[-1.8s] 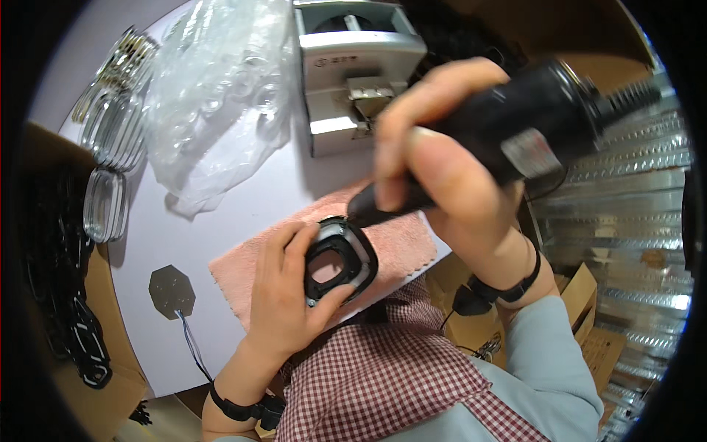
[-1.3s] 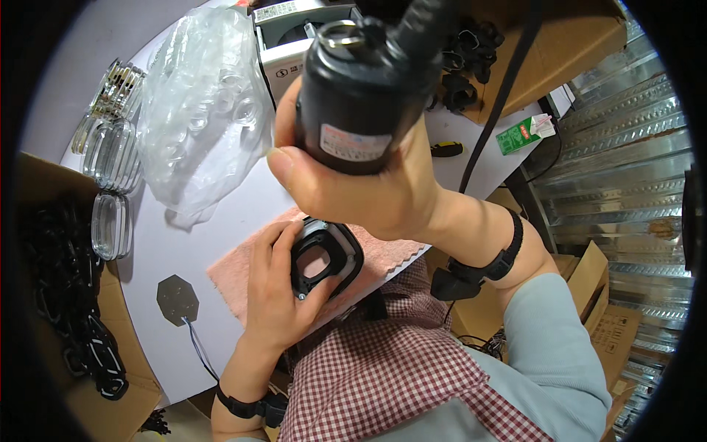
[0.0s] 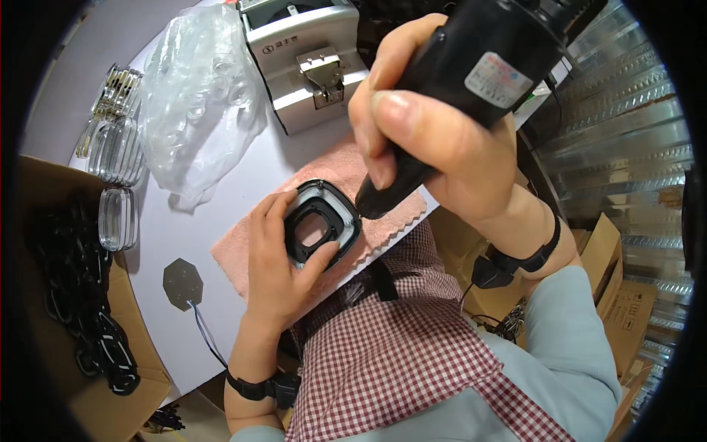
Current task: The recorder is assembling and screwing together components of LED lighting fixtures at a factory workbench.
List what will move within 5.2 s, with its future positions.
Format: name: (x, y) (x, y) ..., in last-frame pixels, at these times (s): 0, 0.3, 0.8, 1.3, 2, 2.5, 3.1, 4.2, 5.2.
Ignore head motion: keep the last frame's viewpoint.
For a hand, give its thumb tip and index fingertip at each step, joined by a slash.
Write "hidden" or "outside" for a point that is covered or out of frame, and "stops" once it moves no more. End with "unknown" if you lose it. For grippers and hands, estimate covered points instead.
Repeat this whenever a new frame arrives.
black electric screwdriver: (455, 99) (449, 120) (452, 190) outside (266, 132) (182, 211) (189, 215) (360, 3) (335, 332)
right hand: (374, 109)/(371, 102) (368, 152)/(368, 100) (353, 227)/(361, 171) outside (273, 47)/(237, 22) (159, 222)/(170, 140) (173, 260)/(188, 181) outside (363, 391)/(376, 320)

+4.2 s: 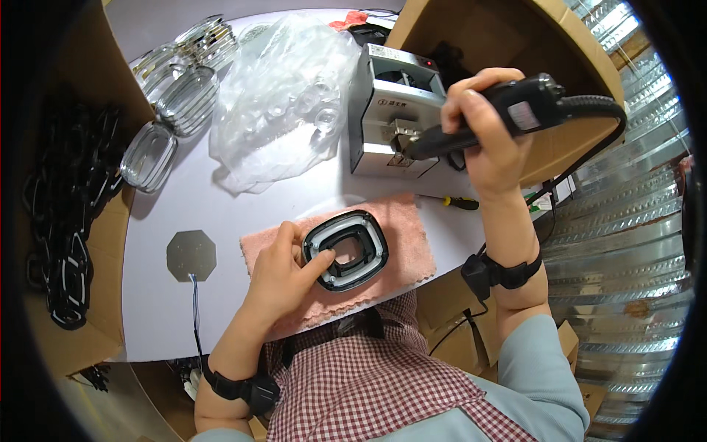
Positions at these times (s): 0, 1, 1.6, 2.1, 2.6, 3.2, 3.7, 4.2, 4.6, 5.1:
black electric screwdriver: (486, 122) (416, 318) (386, 353) (465, 220) (410, 244) (410, 247) (409, 246) (407, 248) (406, 246) (401, 244)
small clear plastic lens: hidden hidden hidden hidden hidden (306, 191) (335, 235) (336, 232) (352, 244) (351, 243)
left hand: (324, 256)/(304, 248) (334, 254)/(308, 241) (331, 256)/(308, 241) (320, 253)/(292, 222) (319, 114)/(303, 114) (293, 191)/(283, 184) (320, 233)/(313, 227) (315, 228)/(331, 217) (334, 242)/(354, 213) (335, 238)/(336, 221)
right hand: (466, 98)/(470, 85) (437, 359)/(460, 304) (346, 375)/(366, 358) (435, 227)/(434, 207) (379, 245)/(373, 220) (381, 251)/(372, 218) (381, 246)/(375, 219) (380, 249)/(374, 222) (381, 246)/(371, 220) (378, 239)/(375, 229)

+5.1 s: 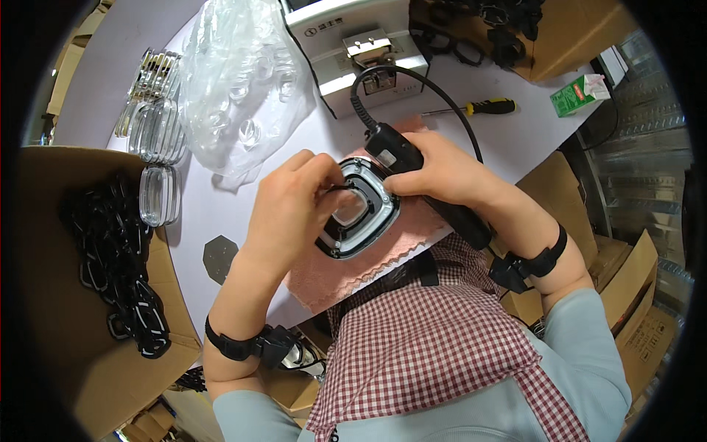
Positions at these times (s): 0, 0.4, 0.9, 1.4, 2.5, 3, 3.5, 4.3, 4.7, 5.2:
black electric screwdriver: (425, 182) (426, 185) (428, 186) (422, 188) (501, 106) (476, 228) (446, 213) (449, 215) (446, 215) (442, 217)
octagonal LED board with wires: (222, 259) (222, 259) (222, 259) (222, 259) (222, 259) (222, 259) (222, 259) (222, 259) (227, 266) (339, 211)
left hand: (343, 199)/(334, 182) (335, 196)/(324, 190) (347, 206)/(325, 171) (356, 211)/(332, 174) (281, 226)/(267, 197) (386, 230)/(345, 164) (365, 235)/(343, 199) (305, 244)/(269, 197) (228, 275)/(205, 252) (333, 224)/(315, 197)
right hand: (391, 186)/(392, 171) (388, 187)/(386, 174) (393, 190)/(394, 174) (393, 196)/(380, 162) (469, 92)/(471, 71) (486, 278)/(396, 218) (423, 237)/(389, 197) (424, 233)/(394, 193) (421, 232)/(392, 190) (417, 237)/(388, 193)

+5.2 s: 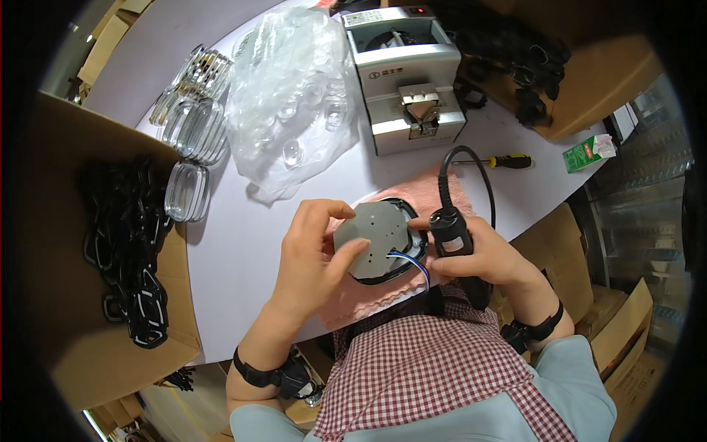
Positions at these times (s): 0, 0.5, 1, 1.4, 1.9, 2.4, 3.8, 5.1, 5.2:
black electric screwdriver: (460, 254) (458, 254) (455, 251) (457, 250) (458, 252) (500, 212) (423, 143) (394, 128) (334, 121)
octagonal LED board with wires: (372, 239) (381, 233) (356, 240) (374, 250) (380, 241) (381, 237) (376, 239) (381, 243) (381, 241)
left hand: (363, 250)/(351, 223) (380, 275)/(362, 225) (354, 286)/(339, 235) (374, 296)/(366, 251) (383, 288)/(376, 241) (387, 283)/(382, 239) (387, 278)/(385, 236) (385, 272)/(380, 227) (367, 265)/(359, 213)
right hand: (437, 270)/(414, 228) (435, 269)/(417, 229) (435, 269)/(411, 228) (437, 269)/(413, 222) (437, 270)/(413, 225) (478, 234)/(463, 200) (430, 97)/(402, 57) (326, 164)/(336, 145) (272, 144)/(284, 116)

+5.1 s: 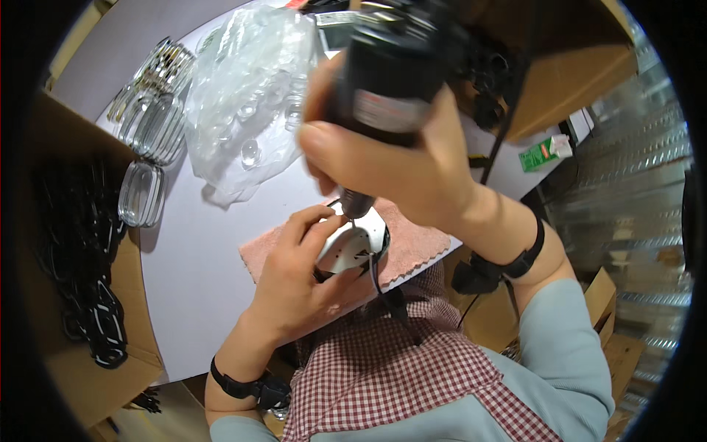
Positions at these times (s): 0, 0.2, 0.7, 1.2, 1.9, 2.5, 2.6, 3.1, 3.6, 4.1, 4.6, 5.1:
black electric screwdriver: (379, 110) (314, 104) (273, 101) (309, 108) (363, 113) (292, 93) (296, 98) (306, 113) (363, 123) (320, 105) (279, 92) (283, 101)
octagonal LED board with wires: (349, 239) (338, 236) (324, 226) (332, 233) (336, 235) (328, 226) (330, 229) (330, 233) (335, 237) (326, 227) (327, 224) (327, 230)
left hand: (350, 272)/(344, 224) (331, 265)/(321, 211) (320, 264)/(297, 206) (330, 262)/(317, 218) (334, 266)/(320, 212) (327, 263)/(291, 200) (329, 265)/(294, 202) (324, 263)/(311, 214) (334, 266)/(316, 217) (320, 254)/(298, 201) (316, 252)/(295, 197) (329, 259)/(297, 200)
right hand: (307, 145)/(316, 127) (253, 119)/(262, 96) (210, 119)/(230, 108) (256, 115)/(264, 98) (311, 125)/(316, 111) (230, 65)/(254, 91) (237, 69)/(258, 90) (259, 132)/(264, 119) (314, 131)/(318, 116) (267, 44)/(270, 53) (221, 47)/(231, 71) (226, 81)/(244, 95)

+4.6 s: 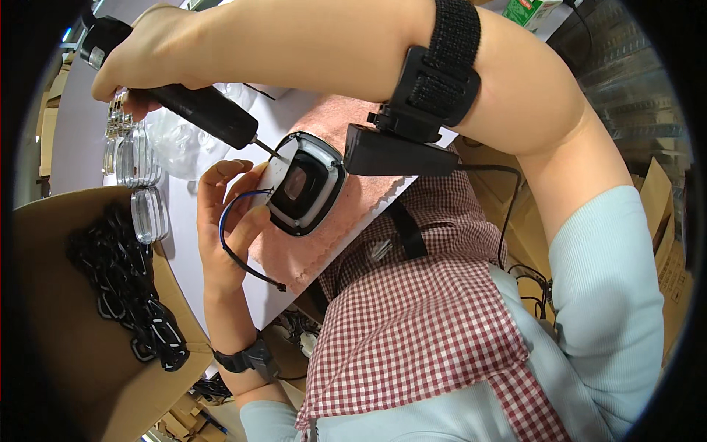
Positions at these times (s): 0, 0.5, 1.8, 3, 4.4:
black electric screwdriver: (171, 91) (168, 99) (182, 91) outside (157, 196)
octagonal LED board with wires: (275, 177) (278, 182) (289, 180) (298, 189) (298, 191)
left hand: (265, 210)/(238, 164) (285, 212)/(241, 166) (297, 213)/(252, 167) (330, 228)/(274, 173) (335, 221)/(267, 176)
right hand: (106, 102)/(124, 108) (113, 124)/(135, 119) (115, 106)/(139, 112) unknown

